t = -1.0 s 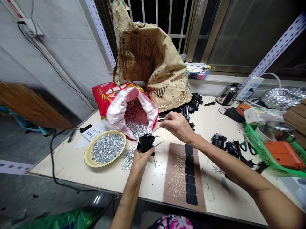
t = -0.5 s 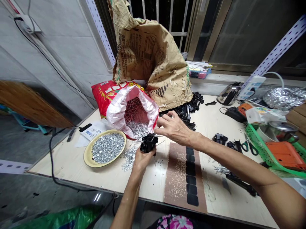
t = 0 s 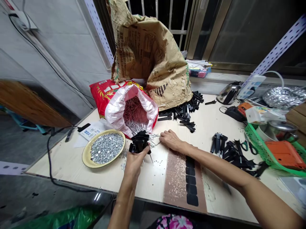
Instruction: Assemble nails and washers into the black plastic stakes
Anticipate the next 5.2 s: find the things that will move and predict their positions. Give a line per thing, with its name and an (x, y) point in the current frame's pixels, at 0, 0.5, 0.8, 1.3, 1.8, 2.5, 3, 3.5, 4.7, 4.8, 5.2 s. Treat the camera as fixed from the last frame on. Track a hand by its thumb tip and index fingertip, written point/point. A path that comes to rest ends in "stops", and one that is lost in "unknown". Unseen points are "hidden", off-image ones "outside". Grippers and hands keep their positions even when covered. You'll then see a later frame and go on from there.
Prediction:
bunch of black plastic stakes: (140, 142) (150, 142) (153, 142) (152, 137) (162, 129) (183, 126) (185, 131) stops
silver nail: hidden hidden hidden hidden hidden hidden hidden hidden (148, 163) (151, 161) (159, 157)
small metal washer: hidden hidden hidden hidden hidden hidden hidden hidden (144, 164) (147, 162) (156, 157)
left hand: (151, 146)/(146, 141) (159, 148)/(156, 144) (161, 148)/(157, 146) (161, 140)/(158, 134) (164, 128)/(163, 125) (177, 131)/(182, 122) (181, 132)/(187, 121) (189, 162)/(200, 148) (144, 161)/(143, 162) (148, 160)/(147, 160) (158, 157)/(156, 153)
right hand: (162, 140)/(163, 142) (161, 127)/(158, 129) (154, 137)/(157, 138) (161, 132)/(155, 139) (163, 127)/(159, 125) (194, 113)/(188, 116) (196, 121)/(194, 121) unknown

